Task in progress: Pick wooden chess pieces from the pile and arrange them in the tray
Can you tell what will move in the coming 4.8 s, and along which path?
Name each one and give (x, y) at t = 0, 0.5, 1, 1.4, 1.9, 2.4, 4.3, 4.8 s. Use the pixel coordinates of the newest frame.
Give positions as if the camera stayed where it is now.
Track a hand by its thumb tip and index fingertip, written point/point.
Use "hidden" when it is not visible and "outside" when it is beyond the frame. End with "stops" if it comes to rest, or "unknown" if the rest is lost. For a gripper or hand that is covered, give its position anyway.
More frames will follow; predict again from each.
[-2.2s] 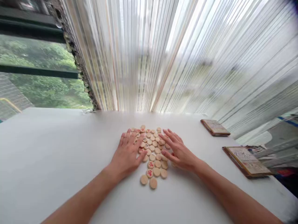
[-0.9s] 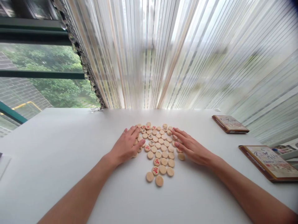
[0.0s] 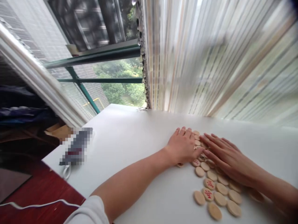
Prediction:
pile of round wooden chess pieces: (212, 174) (203, 166) (208, 169) (207, 174) (207, 172) (210, 173) (205, 161) (201, 157)
left hand: (205, 149)/(194, 133) (194, 141)/(184, 128) (207, 152)/(197, 133) (206, 153)/(198, 135) (204, 152)/(200, 135) (205, 152)/(200, 137) (210, 199)/(198, 154) (190, 140)/(184, 128)
right hand: (206, 154)/(199, 138) (217, 163)/(203, 143) unknown

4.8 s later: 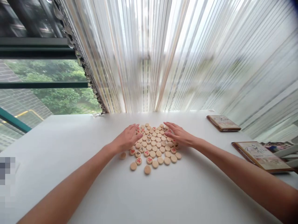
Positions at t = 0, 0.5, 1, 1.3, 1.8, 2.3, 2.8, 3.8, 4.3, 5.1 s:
pile of round wooden chess pieces: (152, 146) (154, 148) (153, 147) (153, 147) (151, 141) (151, 137) stops
printed brown chess box lid: (261, 156) (261, 156) (261, 156) (261, 156) (261, 156) (261, 156) (261, 156) (261, 156) (261, 156) (250, 153)
left hand: (142, 135)/(139, 126) (148, 154)/(145, 134) (154, 173)/(139, 140) (155, 169)/(141, 138) (155, 162)/(140, 135) (154, 156)/(140, 131) (155, 158)/(142, 131) (147, 148)/(149, 137) (144, 163)/(137, 172) (135, 178)/(133, 182)
right hand: (164, 134)/(164, 124) (161, 151)/(159, 128) (163, 175)/(164, 140) (160, 171)/(161, 138) (155, 160)/(157, 134) (154, 154)/(156, 131) (154, 156)/(156, 132) (156, 153)/(156, 133) (179, 145)/(176, 133) (243, 158)/(255, 147)

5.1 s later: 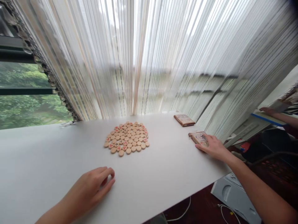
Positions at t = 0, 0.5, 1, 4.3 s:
printed brown chess box lid: (201, 139) (170, 162) (143, 170) (212, 147)
left hand: (113, 179)/(112, 183) (110, 186)/(113, 184) (111, 187)/(114, 185) (117, 202)/(122, 197)
right hand: (197, 144)/(204, 135) (165, 171)/(167, 153) (140, 185)/(139, 159) (169, 153)/(168, 153)

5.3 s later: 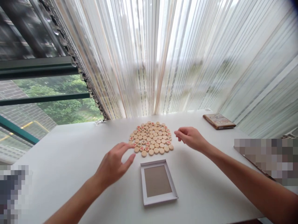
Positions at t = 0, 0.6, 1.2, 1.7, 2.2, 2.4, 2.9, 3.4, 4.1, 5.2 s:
wooden chess piece with black 将 character: hidden hidden hidden hidden hidden (164, 126) (153, 151) (154, 162) (156, 164) (159, 165)
left hand: (133, 155)/(135, 150) (132, 130)/(133, 129) (132, 132)/(135, 132) (133, 132)/(135, 132) (133, 132)/(136, 132) (135, 133)/(138, 133) (151, 151)/(152, 150) (155, 164)/(156, 163) (157, 166)/(161, 163) (159, 173)/(163, 160)
right hand: (173, 132)/(177, 140) (165, 124)/(164, 123) (164, 126)/(161, 127) (163, 128)/(162, 127) (162, 126)/(164, 125) (159, 122)/(162, 123) (153, 152)/(152, 148) (155, 166)/(154, 161) (153, 170)/(157, 168) (154, 171)/(159, 171)

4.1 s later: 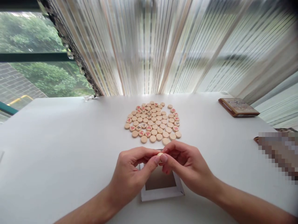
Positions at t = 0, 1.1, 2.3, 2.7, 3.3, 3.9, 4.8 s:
wooden chess piece with black 将 character: (161, 156) (165, 158) (161, 153) (161, 156) (164, 162) (163, 161) (162, 157)
left hand: (162, 159)/(167, 154) (164, 168)/(172, 153) (161, 162)/(162, 147) (162, 161)/(163, 155) (163, 168)/(170, 154) (165, 169)/(168, 154) (161, 162)/(163, 152)
right hand: (156, 163)/(161, 161) (159, 167)/(165, 165) (162, 163)/(159, 149) (162, 162)/(160, 162) (157, 177)/(163, 165) (164, 165)/(167, 165) (162, 165)/(160, 164)

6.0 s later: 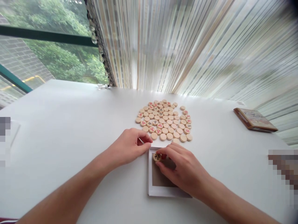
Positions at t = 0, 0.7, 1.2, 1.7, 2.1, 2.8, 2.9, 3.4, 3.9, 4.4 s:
wooden chess piece with black 将 character: (157, 157) (152, 153) stops
left hand: (150, 144)/(153, 147) (151, 147)/(152, 151) (151, 146)/(152, 150) (152, 146)/(152, 150) (152, 145)/(152, 149) (140, 124)/(140, 123) (143, 127)/(143, 126) (147, 128)/(149, 130) (140, 124)/(144, 124) (139, 123)/(142, 122)
right hand: (160, 160)/(157, 158) (156, 154)/(150, 155) (154, 154)/(151, 155) (154, 155)/(151, 155) (155, 155)/(152, 157) (186, 130)/(184, 126) (185, 130)/(182, 127) (179, 131)/(175, 132) (178, 141)/(174, 142) (179, 139)/(178, 142)

